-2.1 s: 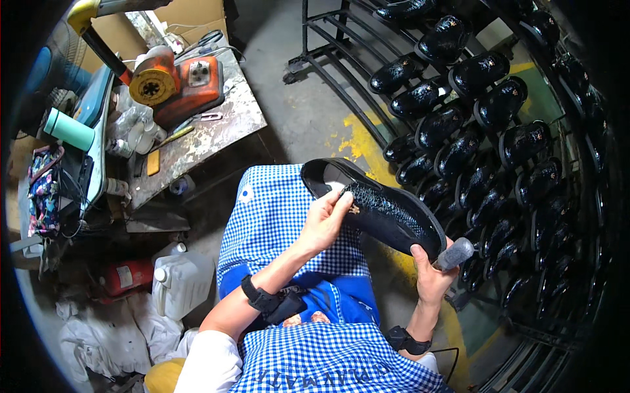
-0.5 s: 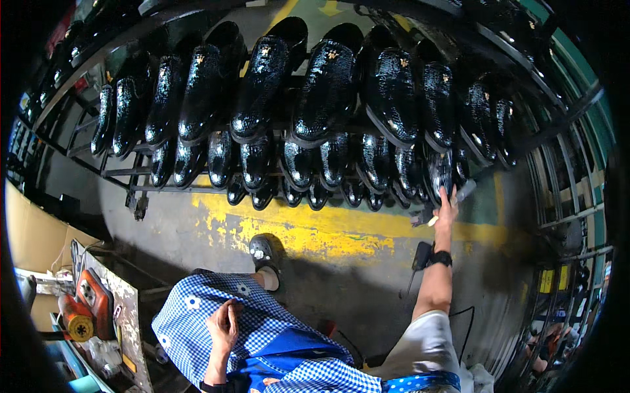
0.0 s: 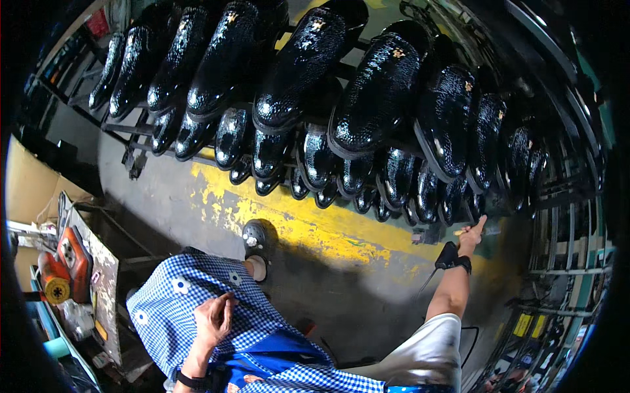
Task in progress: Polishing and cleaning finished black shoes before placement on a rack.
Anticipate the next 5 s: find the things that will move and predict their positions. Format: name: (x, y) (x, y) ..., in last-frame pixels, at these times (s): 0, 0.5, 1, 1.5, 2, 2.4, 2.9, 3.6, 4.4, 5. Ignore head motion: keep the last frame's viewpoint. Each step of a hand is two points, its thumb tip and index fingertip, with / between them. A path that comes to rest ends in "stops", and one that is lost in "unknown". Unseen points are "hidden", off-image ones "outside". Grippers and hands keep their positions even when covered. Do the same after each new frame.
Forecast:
grey-tipped polishing stick with wooden handle: (465, 230) (471, 246) (437, 286) (334, 302) (273, 304) (215, 300) (120, 238) (63, 219) (131, 249) (209, 296)
glossy black loafer: (474, 201) (480, 207) (475, 241) (261, 248) (176, 310) (141, 321) (80, 224) (44, 216) (83, 247) (120, 339)
left hand: (228, 301)/(231, 296) (235, 303)/(237, 297) (224, 302)/(227, 295) (206, 306)/(213, 300) (129, 308)/(139, 288) (113, 328)/(111, 305) (149, 312)/(148, 304) (151, 304)/(150, 298) (149, 309)/(149, 302) (118, 330)/(101, 321)
right hand: (486, 215)/(475, 225) (483, 228)/(474, 232) (456, 276)/(444, 263) (334, 285)/(329, 296) (262, 303)/(265, 309) (200, 316)/(200, 292) (104, 226)/(110, 234) (48, 213)/(54, 217) (122, 242)/(124, 245) (201, 301)/(203, 300)

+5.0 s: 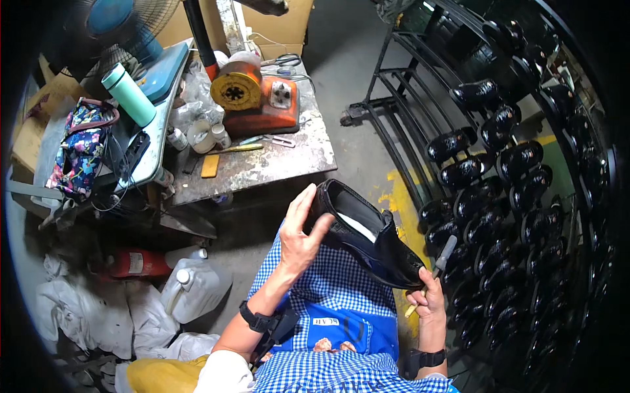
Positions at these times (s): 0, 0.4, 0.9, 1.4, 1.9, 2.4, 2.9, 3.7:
grey-tipped polishing stick with wooden handle: (434, 273) (432, 292) (458, 334) (445, 382) (451, 343) (420, 284) (419, 277) (427, 233)
glossy black loafer: (369, 236) (374, 271) (475, 299) (501, 365) (514, 349) (514, 349) hidden hidden
left hand: (327, 216)/(311, 187) (303, 228)/(316, 208) (373, 247)/(377, 237) (375, 253)/(378, 252) (379, 258)/(383, 256) (366, 254)/(372, 251) (298, 231)/(304, 226) (284, 243)/(290, 244)
right hand: (423, 270)/(415, 270) (404, 304)/(419, 275) (446, 329)/(448, 320) (460, 378)/(454, 373) (457, 343)/(456, 344) (414, 289)/(410, 285) (411, 280)/(408, 281) (427, 222)/(420, 231)

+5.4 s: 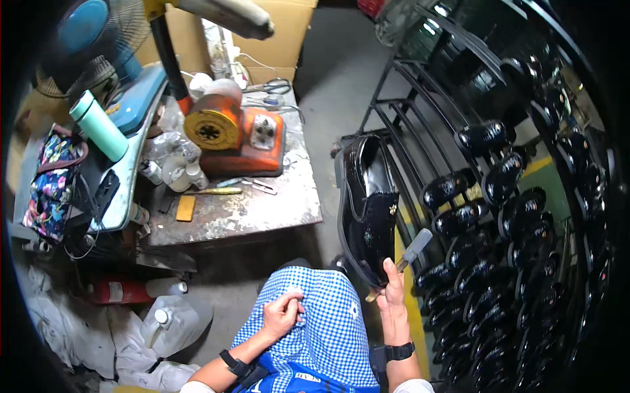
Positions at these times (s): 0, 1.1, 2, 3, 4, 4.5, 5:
grey-tipped polishing stick with wooden handle: (402, 263) (320, 110) (375, 196) (364, 236) (417, 294) (410, 296) (404, 319)
glossy black loafer: (367, 211) (281, 74) (312, 149) (317, 158) (432, 266) (431, 244) (431, 244)
glossy black loafer: hidden hidden hidden hidden hidden (418, 276) (418, 294)
left hand: (296, 300)/(303, 297) (295, 300)/(301, 294) (296, 299)/(304, 295) (291, 299)/(298, 294) (283, 292)/(289, 294) (275, 293)/(281, 294) (288, 292)/(295, 293)
right hand: (386, 262)/(380, 260) (310, 91)/(301, 106) (358, 196)/(354, 203) (352, 224)/(378, 209) (412, 282)/(408, 288) (415, 282)/(406, 291) (408, 310)/(395, 310)

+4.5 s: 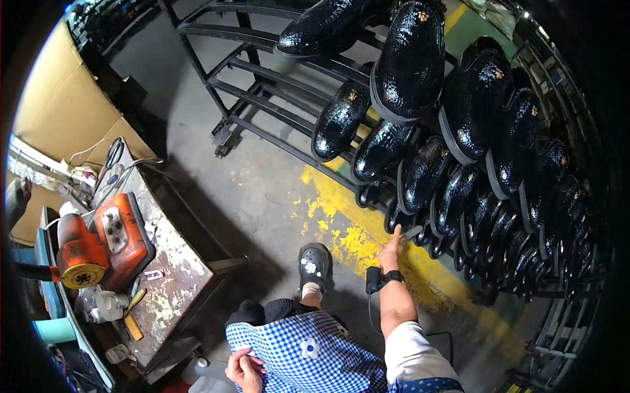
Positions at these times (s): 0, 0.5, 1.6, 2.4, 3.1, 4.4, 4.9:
grey-tipped polishing stick with wooden handle: (402, 241) (405, 278) (396, 312) (417, 315) (372, 372) (336, 346) (352, 357)
glossy black loafer: (397, 215) (405, 244) (318, 258) (371, 262) (282, 320) (288, 334) (286, 332)
left hand: (239, 354)/(247, 351) (246, 351)/(254, 348) (250, 356)/(255, 351) (238, 341)/(241, 329) (258, 320)/(258, 313) (259, 325)/(272, 332) (259, 325)/(272, 334)
right hand: (397, 225)/(395, 236) (404, 267)/(390, 273) (363, 313)/(391, 295) (392, 314)/(409, 303) (351, 349)/(370, 336) (356, 349)/(339, 340) (370, 354)/(352, 346)

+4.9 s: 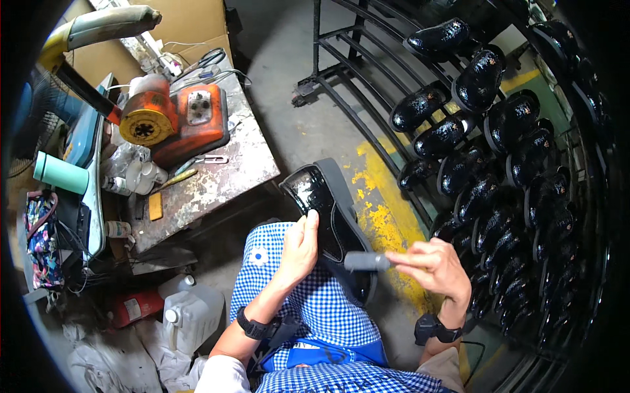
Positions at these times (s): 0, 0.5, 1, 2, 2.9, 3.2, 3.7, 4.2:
grey-tipped polishing stick with wooden handle: (384, 261) (380, 244) (430, 262) (374, 295) (396, 296) (422, 285) (431, 266) (437, 251)
glossy black loafer: (332, 229) (350, 232) (353, 226) (388, 203) (426, 213) (425, 239) (409, 187) (428, 197)
left hand: (315, 212)/(315, 231) (323, 212)/(321, 230) (311, 201)/(325, 210) (363, 219)/(352, 198) (389, 266)/(399, 252) (339, 248)/(347, 248) (342, 254)/(350, 257) (348, 251)/(360, 257)
right hand: (399, 262)/(390, 247) (398, 252)/(392, 236) (418, 278)/(422, 261) (364, 288)/(395, 267) (389, 283)/(413, 266) (412, 276)/(417, 270) (418, 216)/(413, 221) (442, 236)/(433, 239)

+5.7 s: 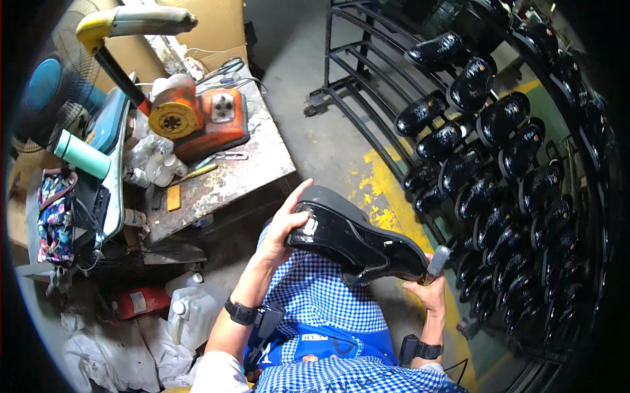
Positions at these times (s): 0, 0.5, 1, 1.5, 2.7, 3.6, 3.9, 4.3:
grey-tipped polishing stick with wooden handle: (434, 266) (427, 294) (437, 255) hidden (425, 296) (432, 285) (444, 299) (418, 307)
glossy black loafer: (356, 239) (421, 243) (451, 233) (446, 220) stops
glossy black loafer: (457, 238) (457, 238) (458, 247) (459, 253) (405, 238) (370, 256) (382, 239) (376, 232)
left hand: (306, 215)/(312, 185) (352, 219)/(351, 196) (361, 234)/(370, 225) (370, 238)/(378, 229) (343, 217)/(349, 211) (337, 229)/(342, 203) (312, 204)/(316, 192) (386, 246)/(375, 222)
right hand: (403, 286)/(420, 255) (417, 290)/(419, 287) (437, 247)/(426, 248) (431, 253)/(443, 249) (423, 297)/(405, 291) (406, 301)/(421, 287) (410, 299)/(429, 280) (395, 296)/(424, 280)

